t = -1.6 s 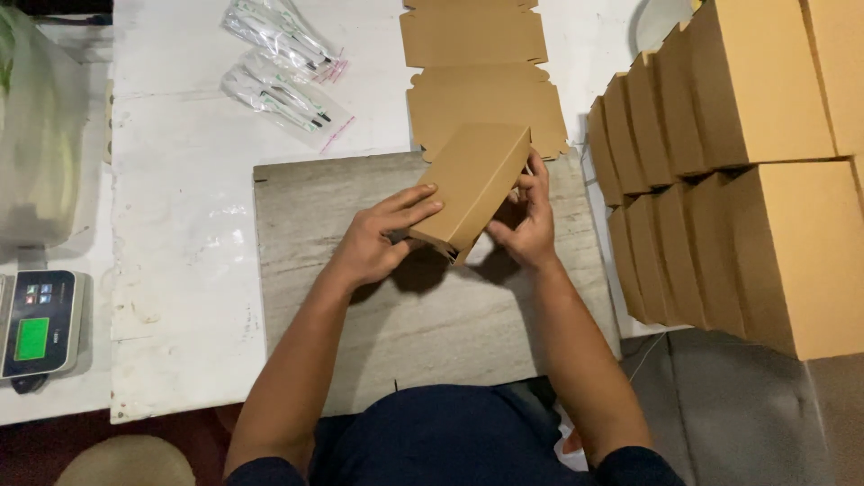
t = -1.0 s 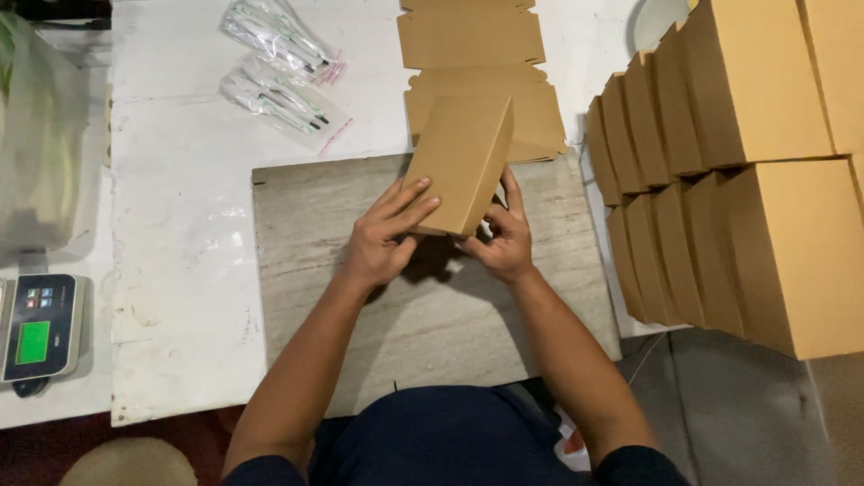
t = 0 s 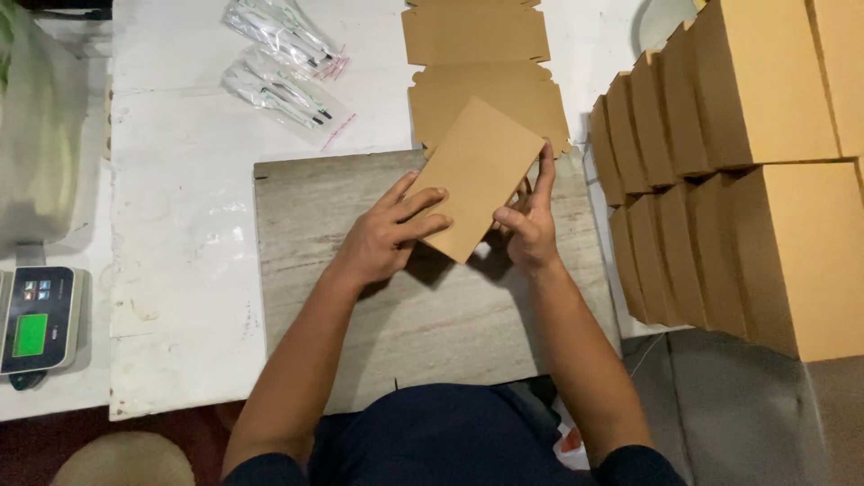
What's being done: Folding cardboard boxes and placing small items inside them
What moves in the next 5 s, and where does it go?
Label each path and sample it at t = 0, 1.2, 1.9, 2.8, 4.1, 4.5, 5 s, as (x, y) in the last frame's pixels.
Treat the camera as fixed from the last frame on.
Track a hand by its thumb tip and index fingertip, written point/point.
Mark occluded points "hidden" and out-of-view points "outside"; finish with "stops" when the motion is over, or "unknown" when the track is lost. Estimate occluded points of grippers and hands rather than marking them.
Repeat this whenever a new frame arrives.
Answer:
closed brown cardboard box: (473, 180) (452, 175) (465, 166) (727, 151) outside outside outside
left hand: (428, 224)/(452, 221) (391, 185)/(385, 159) (406, 192)/(396, 161) (582, 84)/(570, 114) outside outside outside
right hand: (495, 210)/(548, 147) (521, 187)/(522, 198) (526, 185)/(524, 193) (570, 303)/(570, 290) (593, 311)/(602, 321) (627, 323)/(599, 327) (585, 315)/(591, 325)

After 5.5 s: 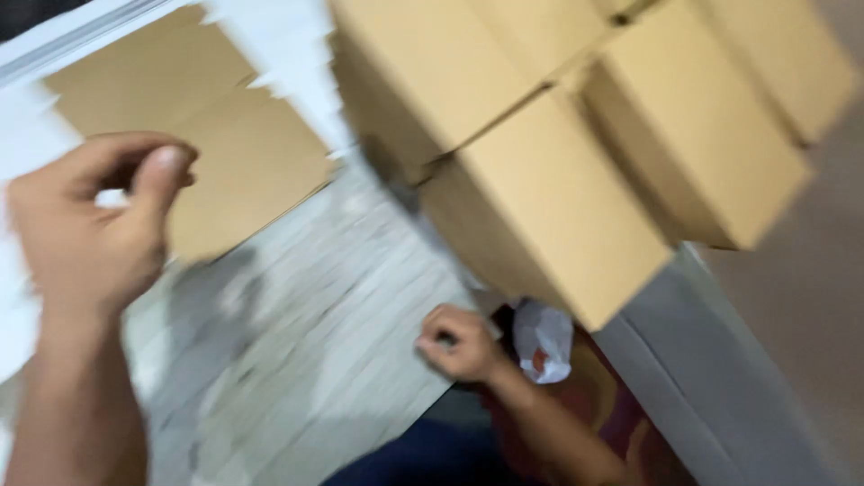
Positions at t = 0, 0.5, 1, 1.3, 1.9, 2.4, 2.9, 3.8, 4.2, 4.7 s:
brown die-cut cardboard box blank: (196, 128) (196, 128) (196, 128) (196, 128) (196, 128) (197, 135) (200, 131) (239, 98) (228, 215) (227, 232)
left hand: (170, 150)/(184, 156) (196, 274)/(176, 258) (183, 281)/(163, 272) (196, 280)/(181, 273) (206, 276)/(194, 270) (205, 276)/(194, 271) (203, 279)/(194, 274) (175, 281)/(170, 268) (219, 276)/(221, 268) (152, 285)/(171, 265)
right hand: (417, 339)/(429, 344) (346, 287)/(359, 273) (224, 238)/(227, 216) (234, 222)/(230, 214) (247, 225)/(241, 214) (239, 238)/(233, 214) (238, 224)/(237, 215) (306, 124)/(319, 137) (335, 248)/(347, 243) (300, 232)/(302, 229)

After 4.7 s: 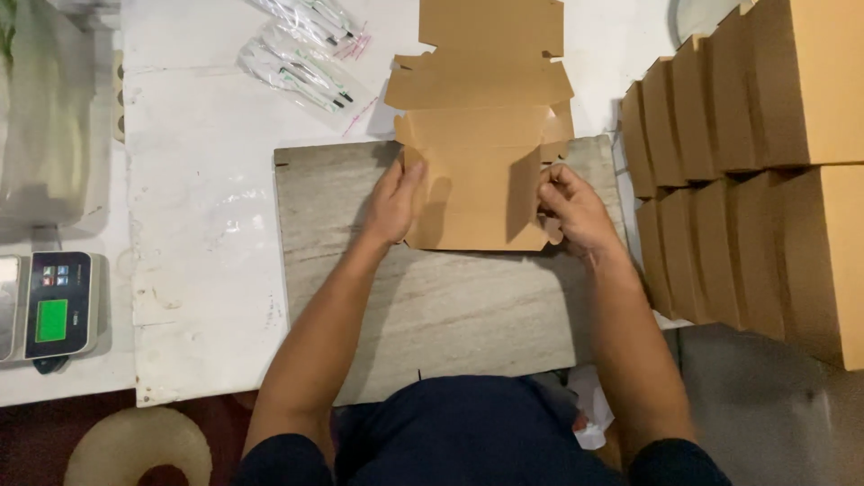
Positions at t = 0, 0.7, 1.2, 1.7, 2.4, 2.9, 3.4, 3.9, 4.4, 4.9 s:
brown die-cut cardboard box blank: (479, 149) (481, 148) (477, 140) (450, 132) (450, 130) (448, 130) (444, 142) (428, 154) (424, 154) (426, 148)
left hand: (421, 157)/(422, 148) (430, 184)/(410, 161) (487, 207)/(476, 192) (459, 201)/(454, 189) (470, 213)/(467, 207) (471, 213)/(468, 207) (472, 218)/(472, 195) (489, 233)/(493, 215) (479, 221)/(454, 222) (472, 207)/(445, 202)
right hand: (539, 185)/(536, 183) (508, 200)/(522, 195) (498, 205)/(509, 177) (486, 235)/(487, 224) (481, 216)/(496, 223) (481, 217)/(496, 221) (499, 198)/(511, 193) (467, 243)/(482, 207) (476, 231)/(489, 216) (491, 218)/(496, 201)

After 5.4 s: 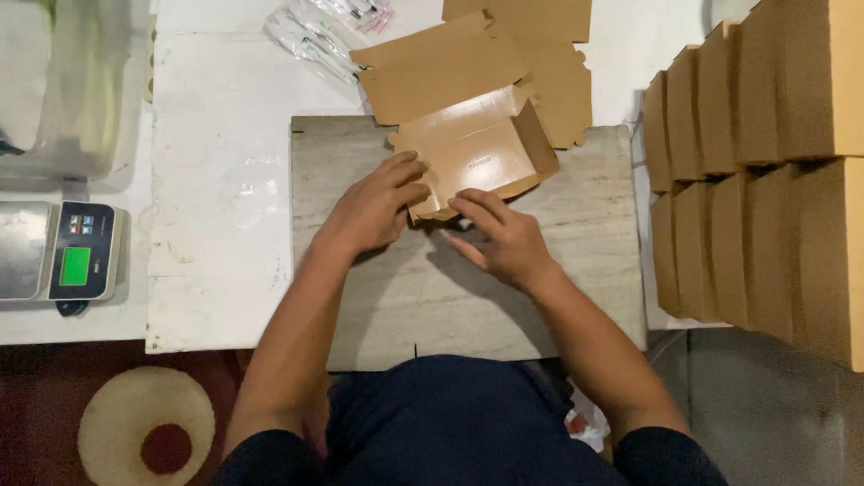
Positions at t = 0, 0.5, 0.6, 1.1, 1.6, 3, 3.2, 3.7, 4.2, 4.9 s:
brown die-cut cardboard box blank: (456, 115) (430, 131) (422, 140) (392, 188) (388, 193) (378, 184) (389, 176) (401, 162) (483, 121) (480, 129)
left hand: (401, 209)/(427, 193) (452, 198)/(465, 191) (459, 196)/(471, 186) (474, 208)/(483, 205) (474, 209)/(481, 203) (478, 215)/(479, 199) (467, 232)/(466, 199) (448, 228)/(458, 215) (475, 202)/(460, 189) (465, 183)/(463, 165)
right hand: (451, 235)/(451, 204) (510, 205)/(515, 205) (516, 202)/(521, 198) (495, 204)/(506, 207) (488, 211)/(500, 213) (489, 206)/(491, 200) (504, 195)/(505, 193) (476, 223)/(472, 190) (507, 194)/(510, 193) (491, 201)/(495, 200)

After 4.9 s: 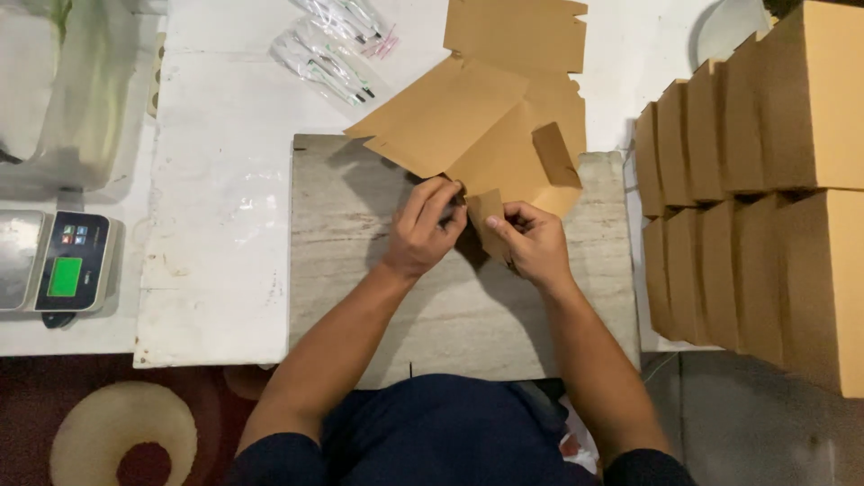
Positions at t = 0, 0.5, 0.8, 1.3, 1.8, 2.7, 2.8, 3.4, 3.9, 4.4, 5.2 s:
brown die-cut cardboard box blank: (479, 149) (532, 152) (522, 159) (529, 142) (485, 136) (435, 168) (426, 174) (419, 175) (420, 169) (417, 171) (465, 175)
left hand: (464, 200)/(463, 183) (476, 225)/(482, 215) (483, 214)/(477, 219) (473, 237)/(482, 227) (467, 208)/(457, 211) (420, 189)/(403, 157) (474, 222)/(456, 203) (472, 236)/(470, 217) (462, 225)/(471, 211) (461, 226)/(469, 202) (478, 223)/(471, 198)
right hand: (489, 219)/(492, 217) (494, 218)/(502, 211) (493, 219)/(499, 215) (486, 222)/(493, 210) (464, 227)/(471, 213) (505, 206)/(516, 184) (492, 211)/(504, 190) (485, 212)/(495, 193) (489, 222)/(483, 214) (503, 216)/(499, 195) (509, 191)/(504, 195)

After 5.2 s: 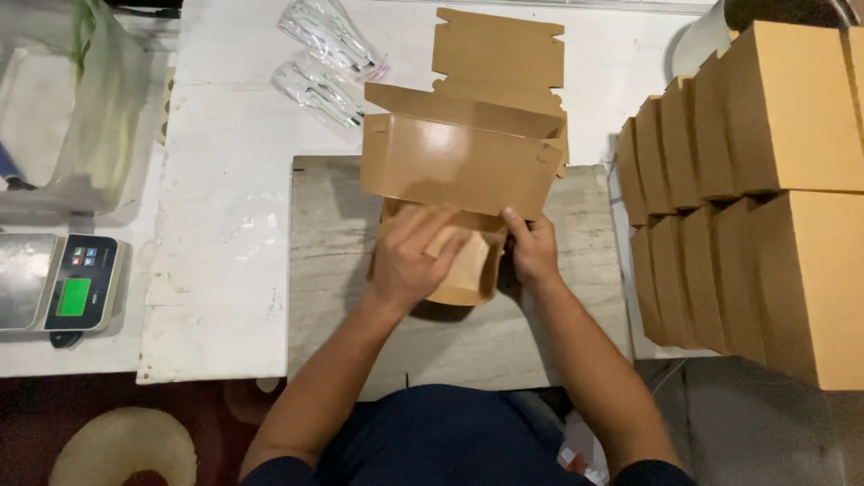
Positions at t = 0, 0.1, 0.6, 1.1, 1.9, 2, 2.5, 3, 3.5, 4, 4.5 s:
brown die-cut cardboard box blank: (456, 192) (466, 196) (476, 187) (458, 209) (457, 216) (457, 217) (467, 219) (423, 170) (429, 170) (428, 176) (429, 182)
left hand: (467, 234)/(459, 211) (416, 200)/(391, 180) (397, 167)/(413, 162) (423, 185)/(421, 191) (414, 178)/(425, 190) (414, 183)/(424, 190) (403, 185)/(398, 158) (527, 202)/(509, 184) (518, 194)/(514, 189) (510, 206)/(509, 200) (515, 220)/(518, 218)
right hand: (498, 206)/(494, 210) (526, 198)/(524, 193) (525, 195)/(538, 164) (518, 195)/(526, 164) (512, 191)/(512, 171) (509, 193)/(510, 173) (527, 194)/(538, 173) (517, 217)/(526, 190) (522, 217)/(528, 204) (517, 223)/(525, 213) (513, 227)/(524, 215)

